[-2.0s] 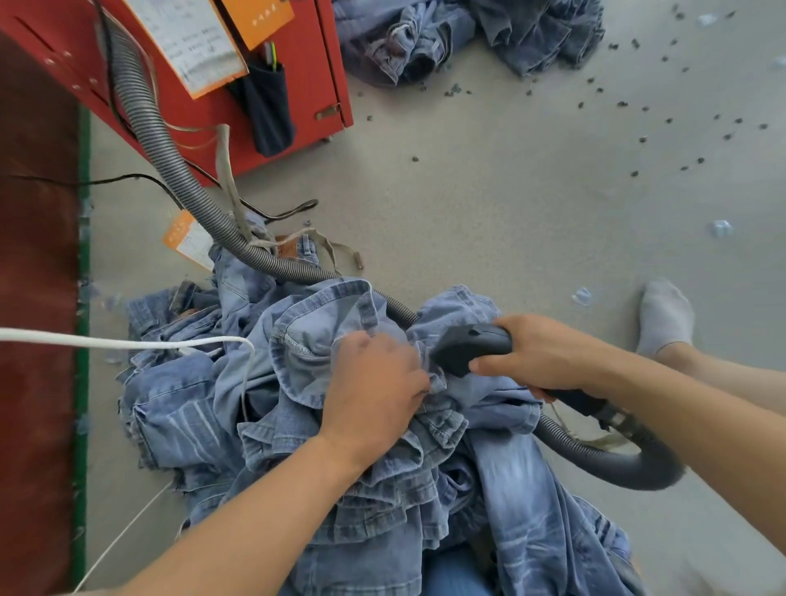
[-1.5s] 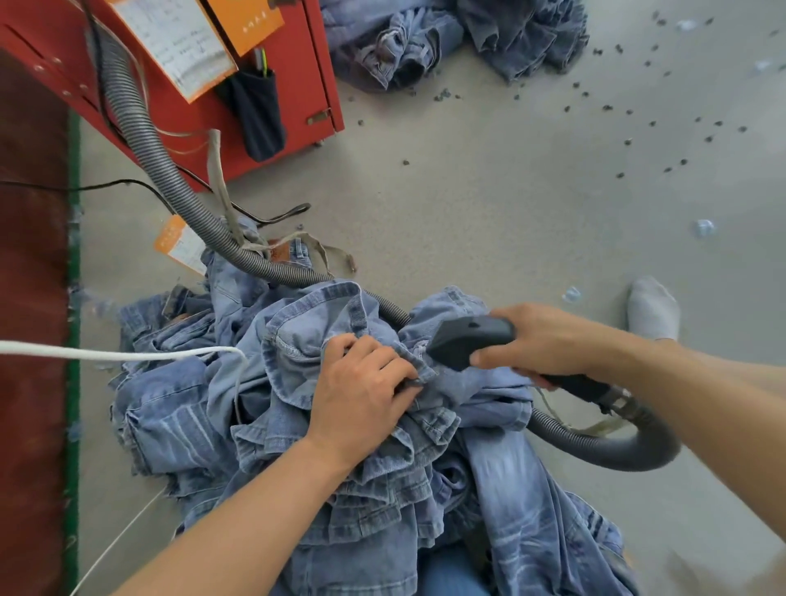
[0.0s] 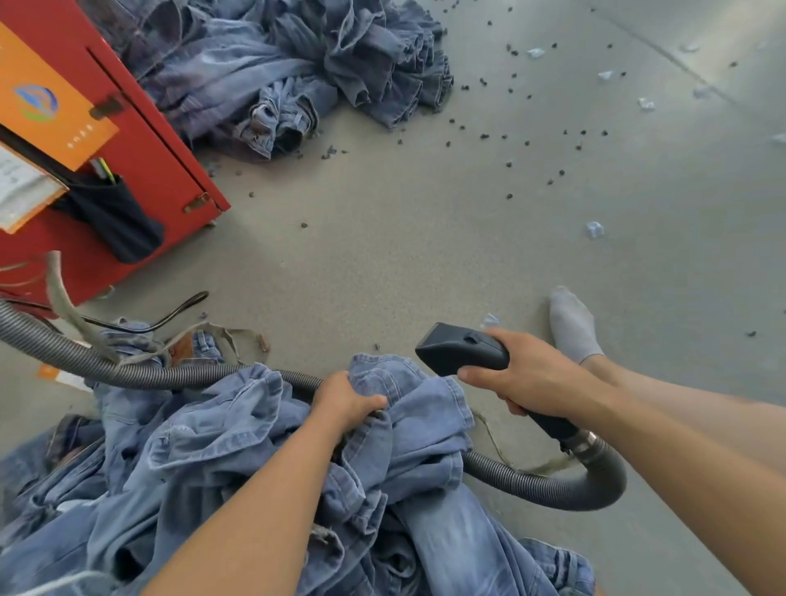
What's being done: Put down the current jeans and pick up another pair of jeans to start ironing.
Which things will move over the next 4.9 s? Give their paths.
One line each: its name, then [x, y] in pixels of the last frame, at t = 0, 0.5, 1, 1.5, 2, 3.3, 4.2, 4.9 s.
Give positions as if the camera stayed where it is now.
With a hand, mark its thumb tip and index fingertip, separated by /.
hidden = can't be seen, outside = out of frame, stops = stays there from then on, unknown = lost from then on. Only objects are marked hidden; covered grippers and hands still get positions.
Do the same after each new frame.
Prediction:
black handheld trimmer with hose: [464, 350] [391, 409] [351, 434] [448, 350] [435, 432] [355, 391] [348, 392] [354, 441]
blue jeans: [408, 424] [369, 461] [363, 505] [386, 487] [378, 485] [337, 504] [344, 497] [347, 510]
left hand: [385, 396]/[352, 378] [355, 447]/[348, 419] [348, 471]/[342, 449] [337, 448]/[318, 494] [346, 462]/[342, 472] [334, 502]/[301, 523] [321, 488]/[331, 475] [299, 455]/[336, 453]
right hand: [456, 369]/[469, 359] [391, 433]/[401, 417] [352, 467]/[363, 446] [443, 370]/[453, 363] [447, 459]/[446, 439] [359, 417]/[363, 401] [351, 421]/[357, 396] [366, 469]/[369, 449]

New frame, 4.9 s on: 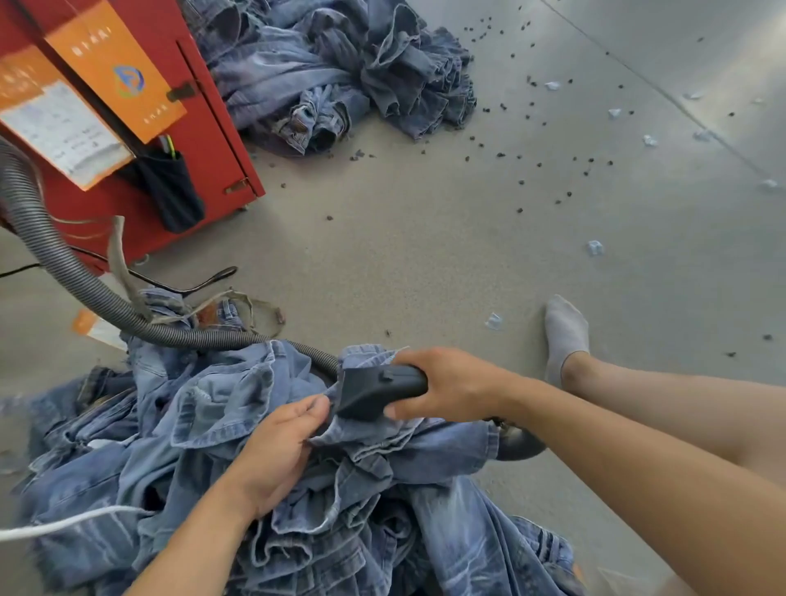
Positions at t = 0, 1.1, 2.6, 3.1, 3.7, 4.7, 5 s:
black handheld trimmer with hose: [381, 387] [458, 331] [383, 300] [383, 288] [412, 301] [440, 346] [422, 422]
blue jeans: hidden [389, 422] [362, 414] [353, 417] [351, 416] [376, 449] [364, 443]
left hand: [329, 400]/[360, 402] [365, 417]/[352, 408] [329, 392]/[356, 381] [312, 380]/[355, 374] [305, 377]/[355, 370] [383, 476]/[364, 430] [342, 428]/[345, 407]
right hand: [389, 411]/[393, 395] [453, 352]/[459, 337] [379, 326]/[385, 309] [380, 314]/[386, 297] [411, 323]/[414, 310] [442, 372]/[438, 350] [438, 437]/[421, 414]

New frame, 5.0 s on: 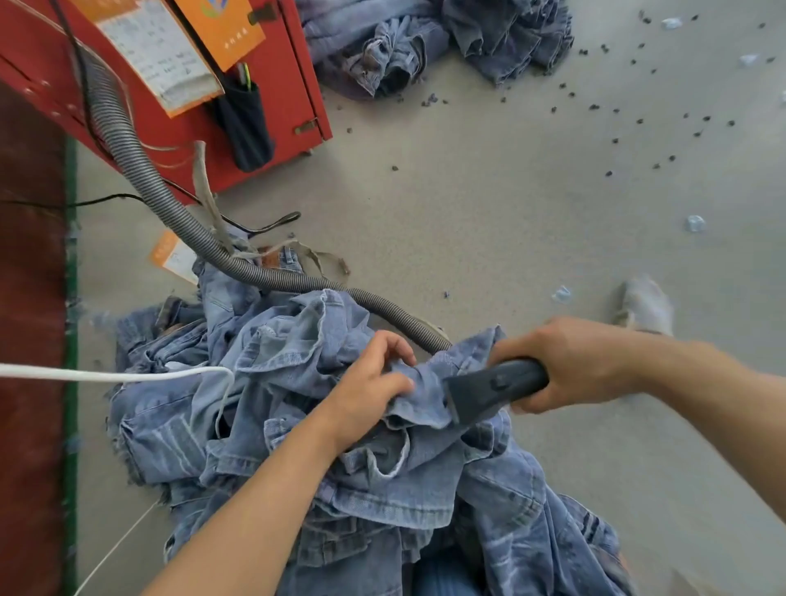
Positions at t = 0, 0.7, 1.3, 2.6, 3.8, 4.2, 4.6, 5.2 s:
black handheld trimmer with hose: [494, 387] [531, 279] [485, 299] [426, 342] [534, 300] [426, 386] [287, 315] [388, 264]
blue jeans: [430, 399] [428, 356] [398, 335] [401, 310] [324, 351] [253, 329] hidden hidden
blue jeans: hidden hidden hidden hidden hidden [325, 413] [213, 356] [276, 327]
left hand: [410, 382]/[413, 362] [407, 333]/[399, 305] [369, 330]/[387, 321] [389, 347]/[396, 311] [283, 390]/[277, 382] [198, 351]/[190, 349] [251, 379]/[254, 369] [277, 336]/[260, 292]
right hand: [511, 405]/[493, 379] [526, 307]/[532, 288] [482, 322]/[490, 307] [429, 366]/[435, 347] [533, 321]/[541, 307] [422, 417]/[417, 382] [283, 348]/[291, 314] [377, 303]/[391, 283]

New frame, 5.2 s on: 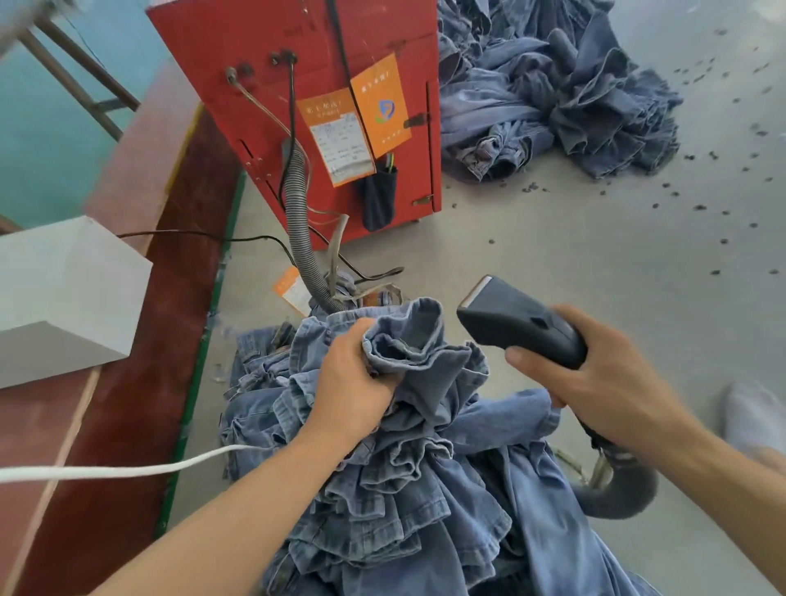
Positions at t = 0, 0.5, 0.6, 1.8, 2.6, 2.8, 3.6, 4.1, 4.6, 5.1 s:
black handheld trimmer with hose: [521, 322] [489, 327] [483, 324] [526, 341] [592, 348] [575, 377] [582, 352] [602, 314] [582, 336] [554, 373]
blue jeans: [418, 356] [461, 395] [463, 397] [472, 388] [484, 373] [482, 366] [483, 384] [499, 377] [503, 389] [485, 400]
left hand: [403, 366]/[401, 328] [443, 377]/[466, 360] [436, 379]/[466, 371] [449, 374]/[442, 330] [450, 381]/[454, 375] [458, 379]/[467, 370] [469, 400]/[447, 387] [483, 379]/[460, 372] [484, 388]/[473, 374] [485, 391]/[464, 390]
right hand: [507, 352]/[521, 337] [468, 366]/[488, 324] [478, 367]/[487, 327] [524, 388]/[522, 349] [598, 396]/[574, 344] [584, 417]/[563, 375] [588, 391]/[571, 352] [594, 359]/[591, 309] [586, 380]/[570, 335] [561, 411]/[549, 377]

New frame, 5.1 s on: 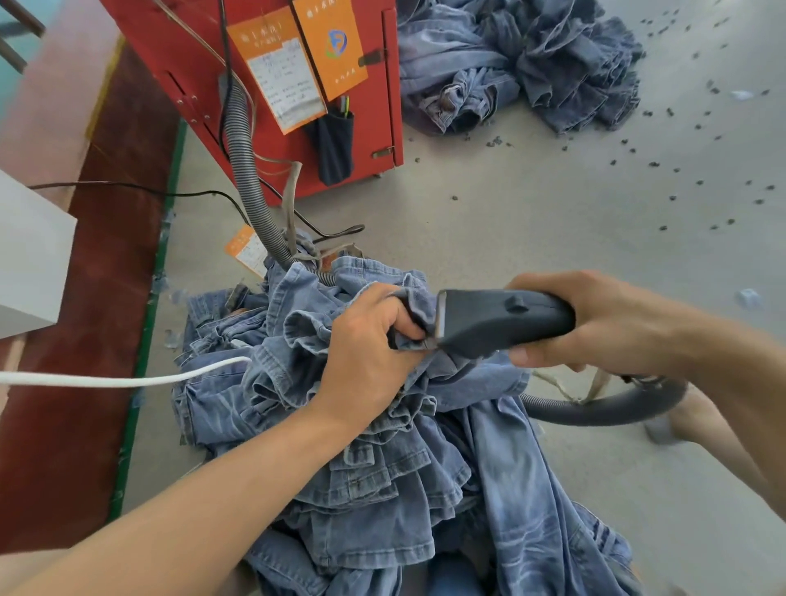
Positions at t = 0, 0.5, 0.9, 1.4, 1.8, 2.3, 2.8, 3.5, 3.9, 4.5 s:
black handheld trimmer with hose: [504, 320] [558, 309] [510, 326] [538, 291] [543, 314] [545, 254] [517, 260] [531, 278] [487, 313] [496, 288]
blue jeans: [436, 350] [450, 329] [438, 344] [466, 350] [456, 344] [456, 342] [448, 343] [440, 340] [447, 364] [470, 345]
left hand: [438, 342]/[416, 341] [437, 339]/[427, 264] [440, 347]/[435, 272] [453, 350]/[443, 278] [443, 341]/[433, 328] [426, 333]/[435, 327] [401, 327]/[424, 311] [395, 324]/[414, 291] [418, 356]/[444, 291] [415, 362]/[447, 280]
right hand: [509, 357]/[499, 324] [572, 358]/[537, 305] [521, 357]/[503, 322] [550, 337]/[523, 288] [557, 360]/[525, 307] [538, 294]/[540, 260] [511, 298]/[519, 274] [524, 313]/[535, 292] [497, 347]/[491, 319] [498, 318]/[507, 300]

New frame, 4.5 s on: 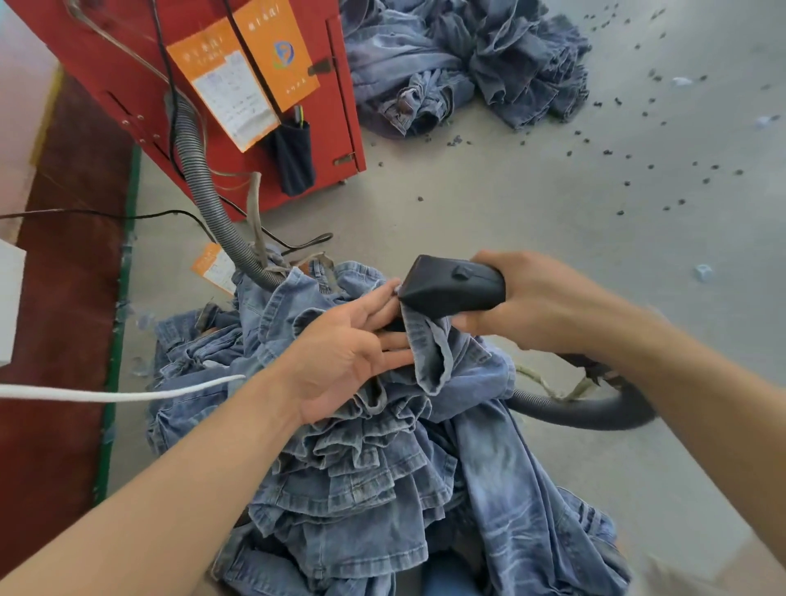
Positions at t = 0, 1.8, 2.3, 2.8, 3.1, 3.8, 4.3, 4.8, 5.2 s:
black handheld trimmer with hose: [452, 286] [549, 317] [516, 323] [549, 333] [554, 329] [510, 305] [461, 338] [424, 293] [422, 310]
blue jeans: [436, 344] hidden [341, 316] [322, 321] hidden hidden hidden hidden hidden
blue jeans: hidden hidden hidden [456, 389] [440, 351] [352, 328] [352, 328] [372, 342] [383, 348]
right hand: [456, 315]/[464, 297] [551, 340]/[556, 314] [520, 349]/[533, 326] [557, 363]/[569, 342] [557, 349]/[566, 335] [511, 333]/[521, 309] [463, 371]/[468, 335] [431, 321]/[442, 292] [429, 336]/[435, 311]

